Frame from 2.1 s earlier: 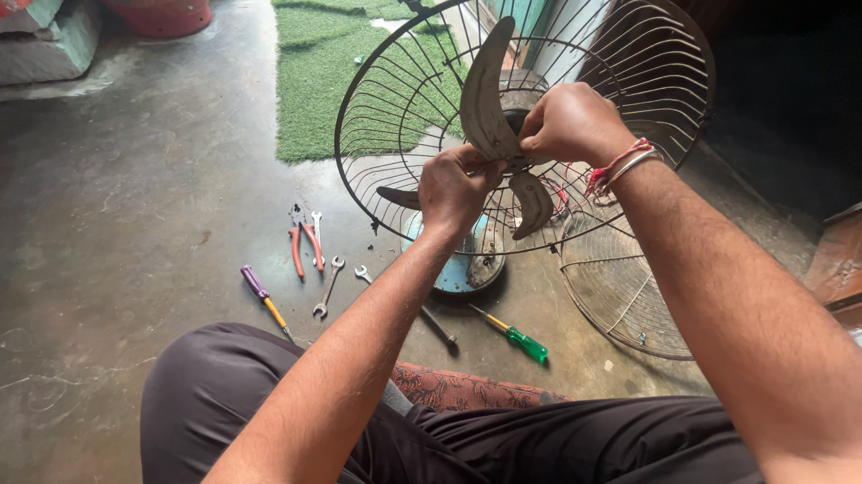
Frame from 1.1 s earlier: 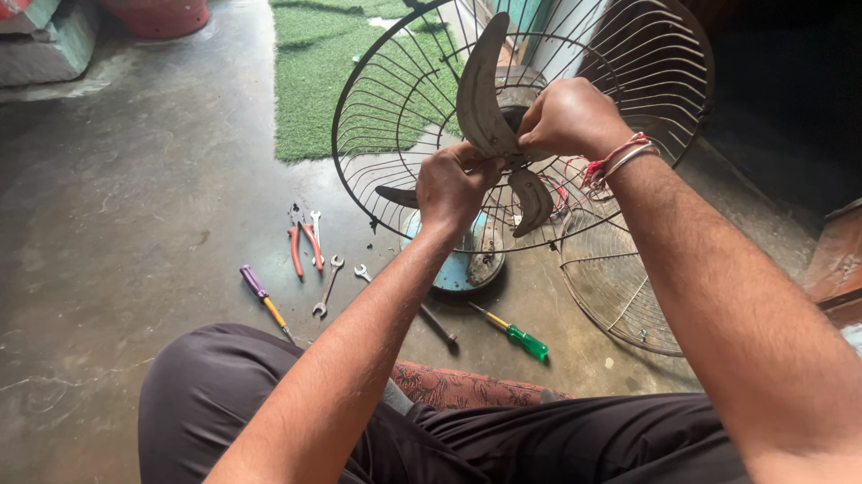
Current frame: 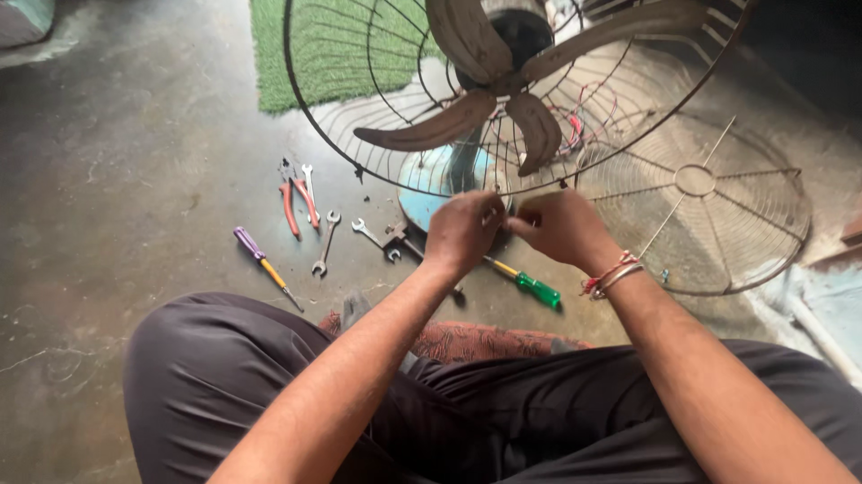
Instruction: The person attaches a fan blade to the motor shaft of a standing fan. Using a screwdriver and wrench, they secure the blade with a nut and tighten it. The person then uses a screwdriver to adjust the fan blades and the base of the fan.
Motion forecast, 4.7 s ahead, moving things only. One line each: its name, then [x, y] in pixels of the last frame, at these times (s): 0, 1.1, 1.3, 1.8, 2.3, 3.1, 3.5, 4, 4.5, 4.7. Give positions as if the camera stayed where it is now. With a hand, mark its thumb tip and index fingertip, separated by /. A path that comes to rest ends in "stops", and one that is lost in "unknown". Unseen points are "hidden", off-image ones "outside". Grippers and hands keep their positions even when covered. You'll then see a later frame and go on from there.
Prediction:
green-handled screwdriver: [523, 280] [523, 280] [517, 294] [516, 245] [544, 88] outside outside outside outside [538, 34]
left hand: [503, 213]/[498, 211] [487, 276]/[494, 273] [484, 292]/[481, 288] [492, 253]/[494, 252] [505, 132]/[486, 125] [494, 91]/[481, 80] [496, 93]/[482, 82] [493, 92]/[482, 83] [494, 92]/[485, 78] [496, 92]/[487, 78]
right hand: [511, 226]/[523, 225] [521, 285]/[531, 272] [520, 322]/[530, 302] [515, 248]/[522, 241] [560, 38]/[576, 62] outside outside outside outside [539, 23]/outside

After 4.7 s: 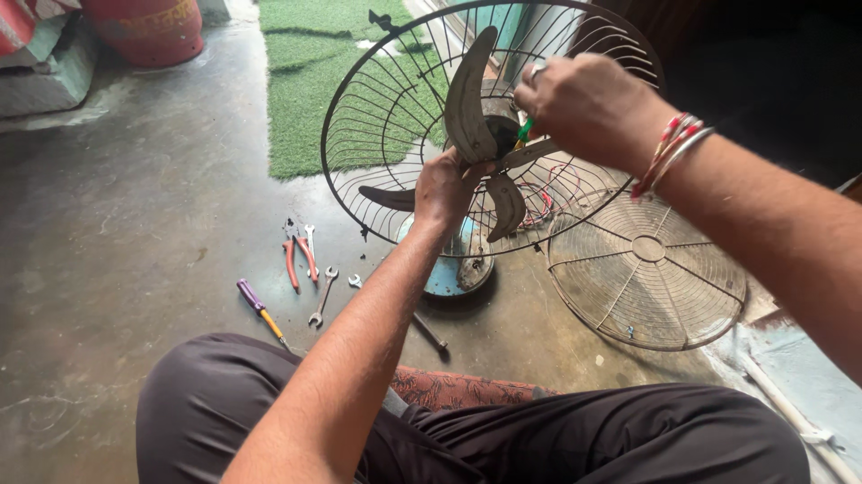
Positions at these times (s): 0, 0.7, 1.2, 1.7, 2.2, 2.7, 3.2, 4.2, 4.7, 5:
green-handled screwdriver: [525, 130] [546, 105] [544, 103] [541, 104] [539, 101] [543, 102] [536, 114] [533, 110] [534, 114] [534, 118]
left hand: [491, 165]/[483, 154] [492, 168]/[488, 155] [492, 167]/[488, 156] [492, 167]/[487, 153] [489, 167]/[475, 146] [489, 167]/[472, 146] [492, 166]/[484, 155] [496, 165]/[465, 140] [496, 169]/[478, 160] [499, 170]/[477, 163]
right hand: [525, 118]/[538, 94] [567, 81]/[571, 83] [564, 85]/[568, 83] [553, 70]/[555, 70] [549, 87]/[562, 74] [552, 96]/[561, 78] [557, 100]/[559, 102] [549, 82]/[549, 96] [533, 123]/[556, 97] [536, 122]/[553, 97]

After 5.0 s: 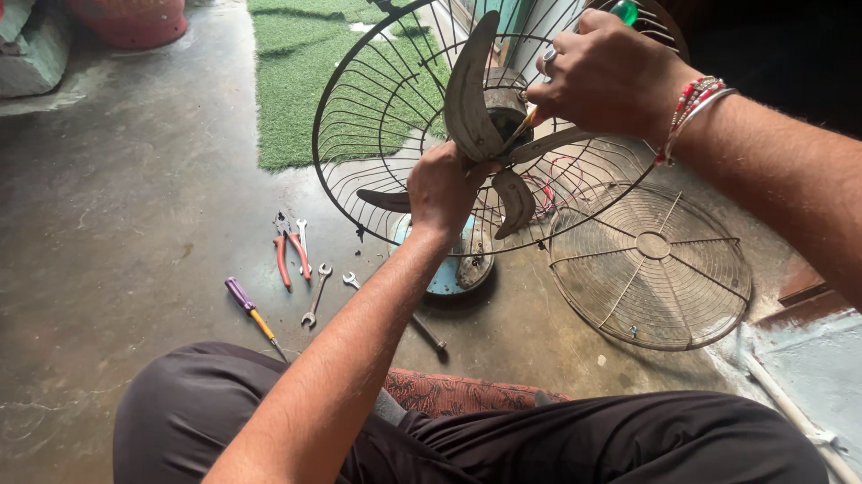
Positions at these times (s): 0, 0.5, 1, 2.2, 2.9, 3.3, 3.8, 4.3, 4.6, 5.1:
green-handled screwdriver: [536, 112] [544, 110] [534, 114] [550, 100] [549, 102] [544, 100] [541, 99] [540, 99] [548, 103] [575, 147]
left hand: [498, 166]/[475, 158] [502, 166]/[479, 152] [501, 168]/[478, 154] [497, 169]/[474, 160] [496, 165]/[470, 160] [497, 165]/[470, 162] [498, 165]/[469, 164] [499, 164]/[474, 163] [499, 168]/[474, 163] [481, 183]/[469, 173]
right hand: [538, 116]/[557, 90] [521, 128]/[571, 93] [522, 126]/[589, 101] [511, 130]/[583, 109] [518, 135]/[575, 114] [517, 135]/[578, 106] [516, 130]/[580, 110] [516, 132]/[578, 107] [518, 140]/[579, 113] [539, 137]/[579, 163]

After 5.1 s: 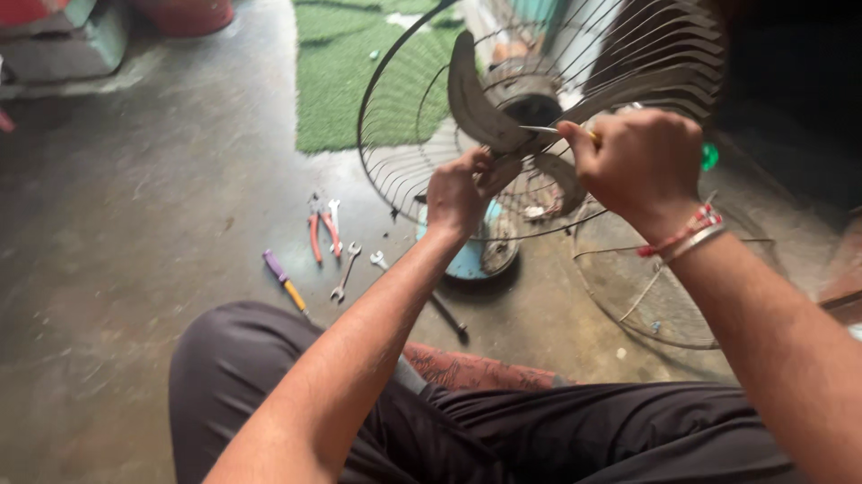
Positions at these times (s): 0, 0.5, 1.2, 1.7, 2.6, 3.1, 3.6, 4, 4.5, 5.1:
green-handled screwdriver: [595, 137] [493, 270] [450, 265] [455, 263] [467, 275] [481, 279] [488, 275] [520, 247] [606, 173] [579, 194]
left hand: [503, 172]/[492, 162] [432, 257]/[413, 258] [376, 233]/[373, 230] [385, 226]/[387, 227] [443, 276]/[442, 268] [449, 280]/[447, 272] [466, 265]/[460, 255] [483, 233]/[478, 230] [521, 157]/[503, 153] [499, 131]/[502, 129]
right hand: [561, 126]/[599, 153] [467, 263]/[496, 289] [446, 273]/[447, 260] [451, 270]/[452, 254] [466, 264]/[463, 297] [484, 266]/[475, 287] [466, 271]/[466, 260] [492, 238]/[492, 236] [579, 160]/[581, 153] [557, 180]/[561, 178]

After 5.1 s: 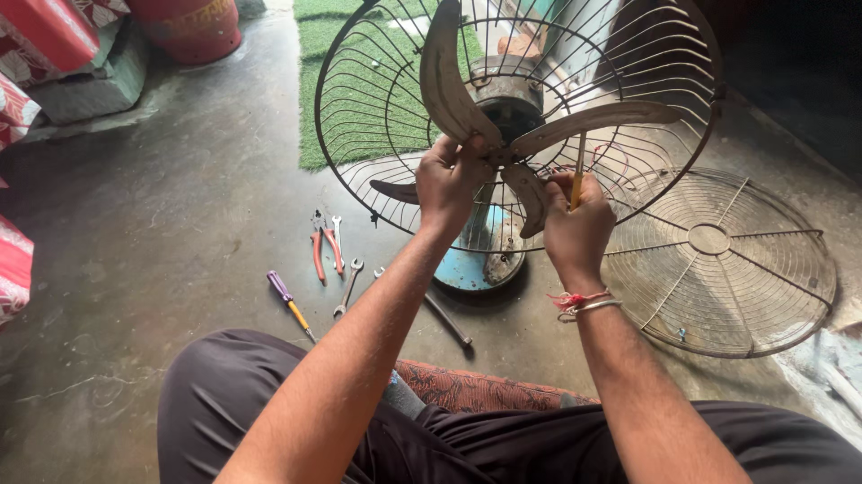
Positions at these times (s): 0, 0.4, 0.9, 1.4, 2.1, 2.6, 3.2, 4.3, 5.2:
green-handled screwdriver: [575, 196] [570, 200] [547, 216] [529, 216] [501, 140] [486, 130] [478, 136] stops
four-wing metal fan blade: [501, 156] [498, 156] [476, 159] [450, 167] [444, 165] [441, 159] stops
fan with wire guard and blue base: [509, 114] [509, 115] [498, 122] [485, 143] [482, 120] [476, 112] stops
left hand: [479, 137]/[484, 134] [473, 141]/[478, 138] [450, 137]/[458, 137] [419, 150]/[434, 152] [417, 158]/[437, 166] [424, 156]/[404, 161] [437, 151]/[430, 131] stops
right hand: [550, 183]/[555, 180] [548, 186]/[552, 184] [525, 199]/[532, 201] [504, 196]/[508, 201] [469, 152]/[472, 140] [458, 151]/[464, 140] [453, 154]/[458, 142] stops

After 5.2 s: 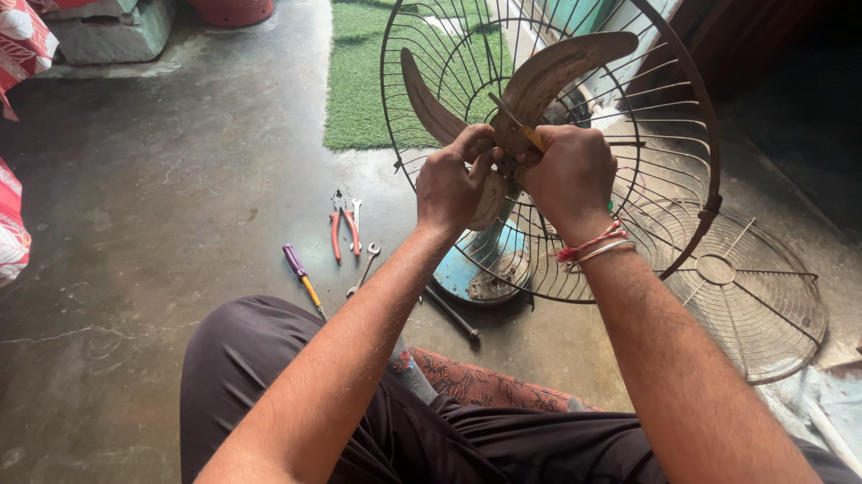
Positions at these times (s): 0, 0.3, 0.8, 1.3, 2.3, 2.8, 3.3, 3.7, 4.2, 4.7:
right hand: [512, 155]/[522, 151] [515, 149]/[523, 142] [518, 153]/[527, 149] [515, 153]/[530, 153] [512, 155]/[521, 141] [519, 153]/[523, 150] [514, 157]/[525, 150] [530, 152]/[535, 146] [525, 151]/[530, 140] [525, 146]/[524, 137]

